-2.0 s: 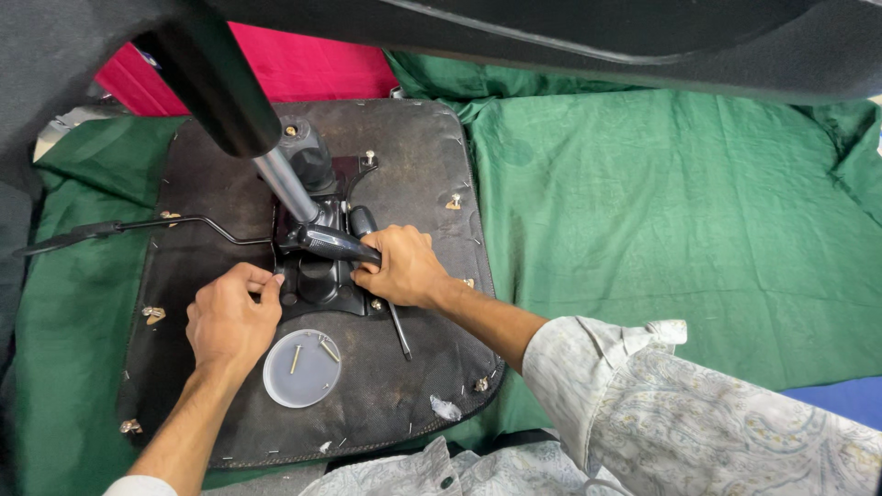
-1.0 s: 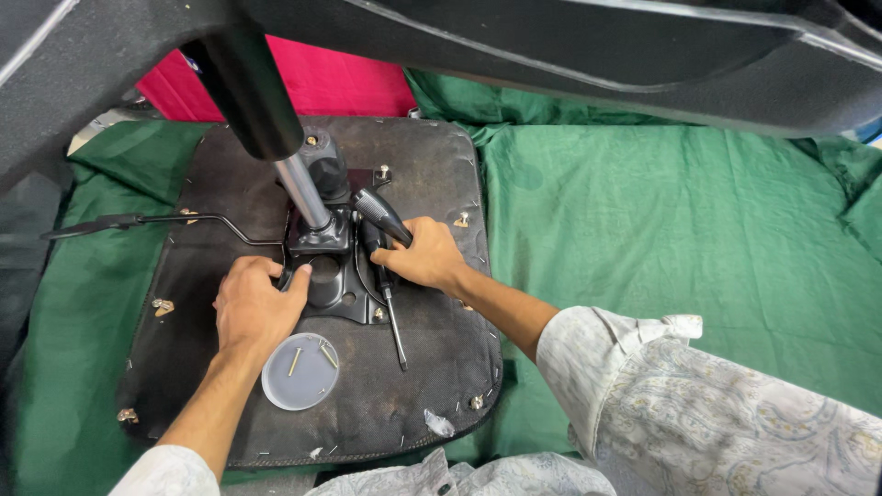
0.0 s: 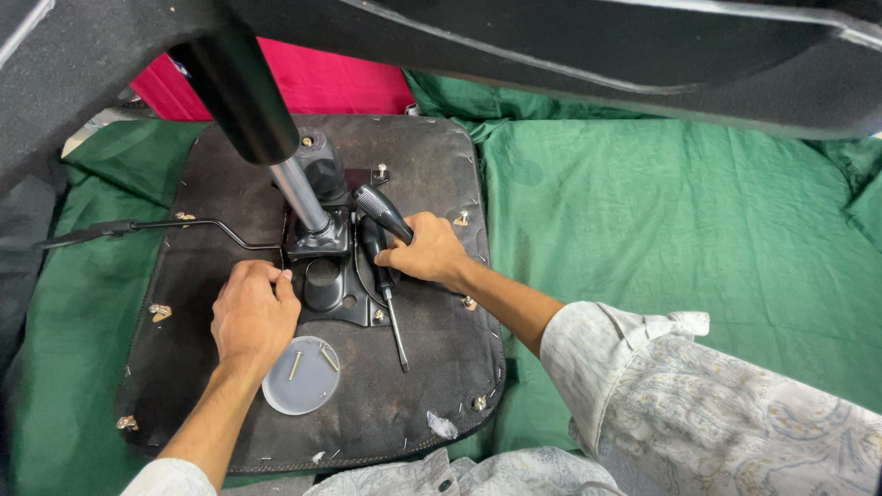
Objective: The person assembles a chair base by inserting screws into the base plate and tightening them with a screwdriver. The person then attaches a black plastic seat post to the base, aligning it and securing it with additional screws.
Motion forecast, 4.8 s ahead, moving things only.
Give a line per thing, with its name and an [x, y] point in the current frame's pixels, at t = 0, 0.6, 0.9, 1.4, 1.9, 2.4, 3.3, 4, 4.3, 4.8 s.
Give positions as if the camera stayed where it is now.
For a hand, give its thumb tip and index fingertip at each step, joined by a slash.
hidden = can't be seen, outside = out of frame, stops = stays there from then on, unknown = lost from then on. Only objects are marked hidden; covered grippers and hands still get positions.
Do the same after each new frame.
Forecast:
black-handled Phillips screwdriver: [401, 230] [430, 168] [429, 145] [430, 144] [421, 143] [399, 132] [385, 121] [354, 126] [365, 125] [348, 120]
left hand: [286, 276]/[278, 283] [372, 201]/[363, 191] [380, 194]/[354, 160] [385, 199]/[366, 180] [376, 182]/[370, 165] [365, 179]/[352, 169] [369, 176]/[367, 174] [380, 169]/[365, 170] [368, 168]/[361, 175] [373, 172]/[360, 167]
right hand: [381, 260]/[409, 258] [415, 167]/[419, 187] [412, 145]/[420, 150] [416, 142]/[421, 134] [409, 141]/[410, 141] [388, 124]/[390, 124] [364, 118]/[375, 115] [334, 147]/[362, 129] [342, 134]/[365, 120] [340, 139]/[353, 123]

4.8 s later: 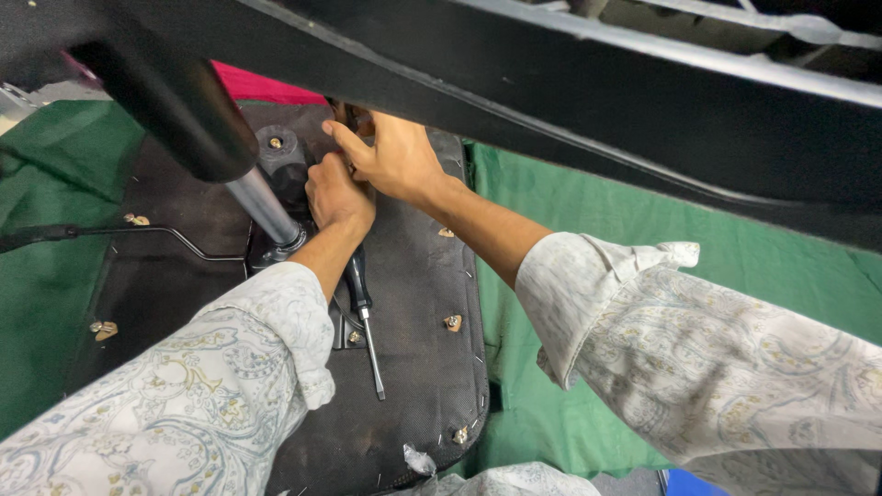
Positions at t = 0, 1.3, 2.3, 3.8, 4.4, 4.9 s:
black-handled Phillips screwdriver: [345, 117] [332, 118] [324, 120] [418, 243] [419, 260] [428, 281]
black-handled flathead screwdriver: [362, 309] [362, 309] [362, 309] [362, 309] [385, 272] [404, 240]
left hand: [368, 169]/[355, 165] [364, 170]/[349, 163] [365, 170]/[350, 167] [367, 238]/[371, 227] [388, 271]/[360, 277] [408, 227]/[380, 240]
right hand: [337, 135]/[349, 121] [321, 134]/[331, 110] [331, 136]/[327, 96] [401, 243]/[416, 247] [398, 279]/[426, 269] [419, 199]/[410, 238]

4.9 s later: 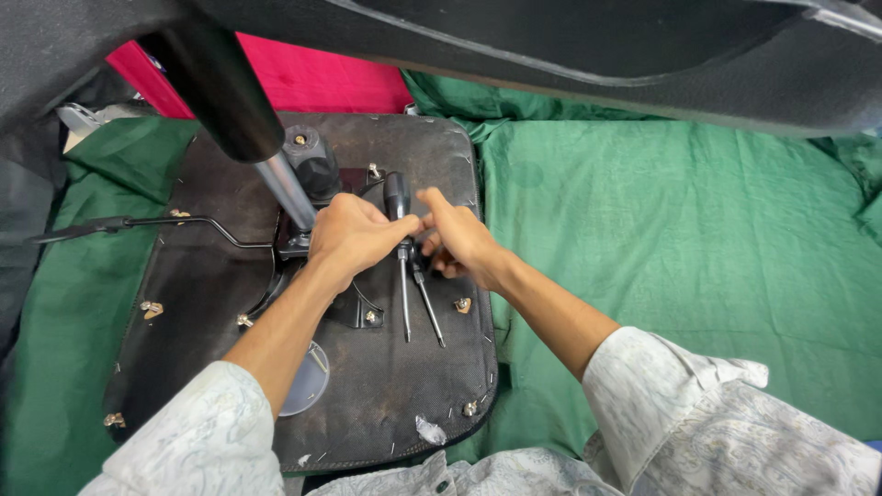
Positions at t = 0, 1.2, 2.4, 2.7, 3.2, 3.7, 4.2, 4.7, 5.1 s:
black-handled flathead screwdriver: [401, 251] [402, 122] [353, 118] [355, 117] [355, 118] [361, 118] [346, 116] [325, 123] [338, 117]
left hand: [414, 225]/[384, 239] [382, 192]/[360, 163] [380, 176]/[383, 170] [382, 178]/[382, 170] [382, 177]/[378, 169] [382, 180]/[383, 174] stops
right hand: [424, 196]/[416, 237] [390, 129]/[406, 105] [358, 127]/[368, 118] [354, 113]/[367, 97] [356, 112]/[368, 96] [360, 111]/[375, 93] [347, 116]/[357, 67] [327, 129]/[351, 99] [332, 120]/[351, 68]

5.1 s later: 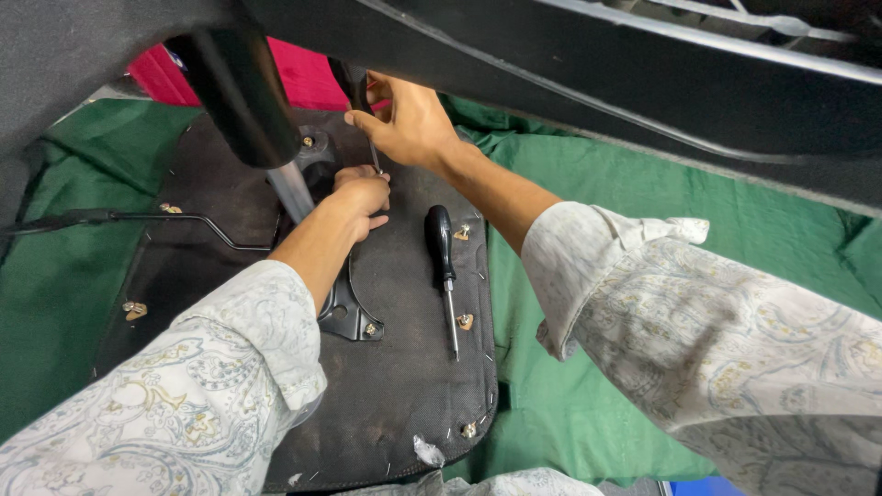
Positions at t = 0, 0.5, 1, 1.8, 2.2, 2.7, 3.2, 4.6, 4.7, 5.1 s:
black-handled flathead screwdriver: [362, 110] [350, 112] [357, 111] [378, 107] [419, 123] [421, 224] [413, 247] stops
silver screw: [369, 329] [369, 329] [369, 329] [369, 329] [369, 329] [369, 329] [388, 298] [391, 309] stops
left hand: [388, 184]/[386, 172] [384, 184]/[389, 175] [389, 188]/[393, 170] [392, 190]/[395, 179] [383, 189]/[380, 172] [359, 291]/[367, 263] [393, 306]/[390, 291] stops
right hand: [347, 118]/[368, 71] [341, 131]/[363, 107] [354, 129]/[364, 103] [357, 125]/[400, 115] [403, 126]/[409, 116] [405, 235]/[406, 214] [395, 257]/[405, 238] [389, 252]/[405, 234] [390, 254]/[403, 239] [402, 266]/[410, 229]

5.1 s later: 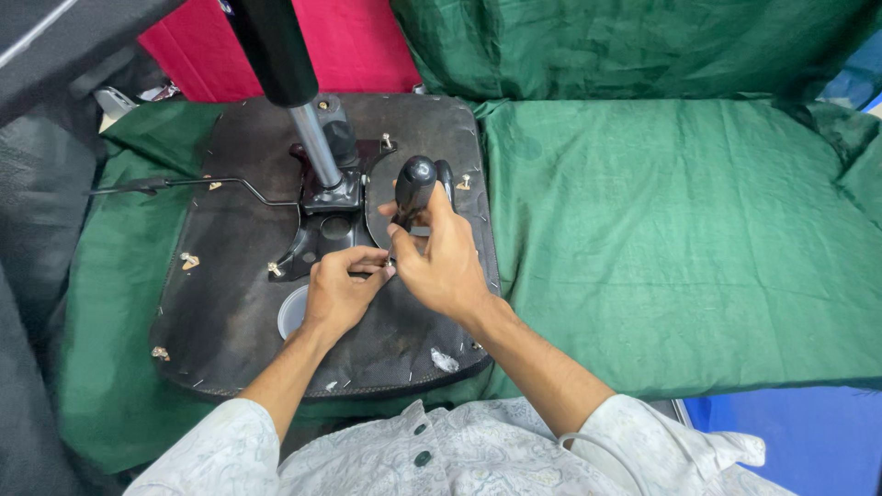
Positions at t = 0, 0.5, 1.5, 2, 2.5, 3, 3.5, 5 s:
black-handled flathead screwdriver: [407, 211] [413, 208] [397, 208] [390, 216] [392, 216] [389, 214] [397, 212] [400, 209]
right hand: [397, 228]/[403, 188] [401, 222]/[419, 189] [392, 229]/[401, 206] [372, 234]/[407, 213] [380, 238]/[398, 225] [380, 239]/[393, 226] [375, 235]/[417, 230] [374, 232]/[401, 217]

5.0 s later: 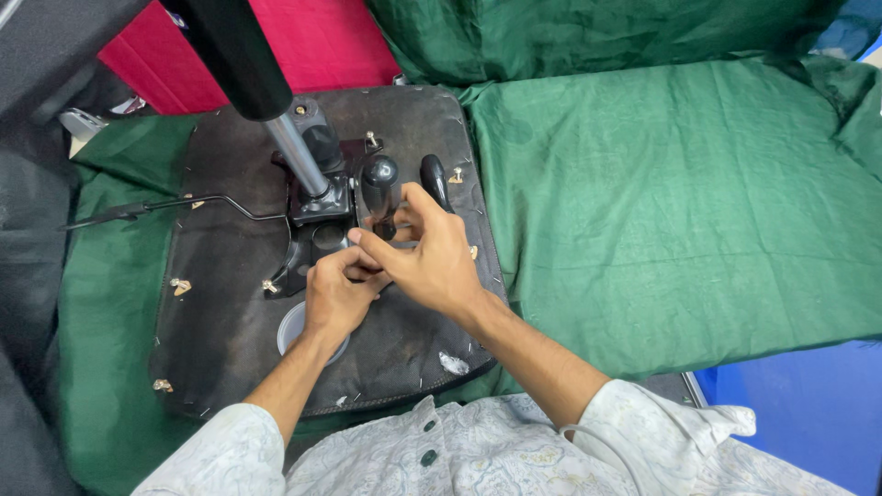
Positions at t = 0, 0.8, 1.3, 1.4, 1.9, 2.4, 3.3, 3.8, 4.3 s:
black-handled flathead screwdriver: [383, 211] [371, 219] [376, 219] [371, 220] [360, 220] [380, 235] [384, 212] [378, 208] [373, 206]
right hand: [358, 237]/[386, 219] [357, 246]/[384, 233] [362, 243]/[386, 239] [366, 245]/[368, 229] [354, 246]/[373, 229] [352, 247]/[380, 232] [364, 226]/[367, 210] [365, 229]/[384, 223] [361, 229]/[363, 215]

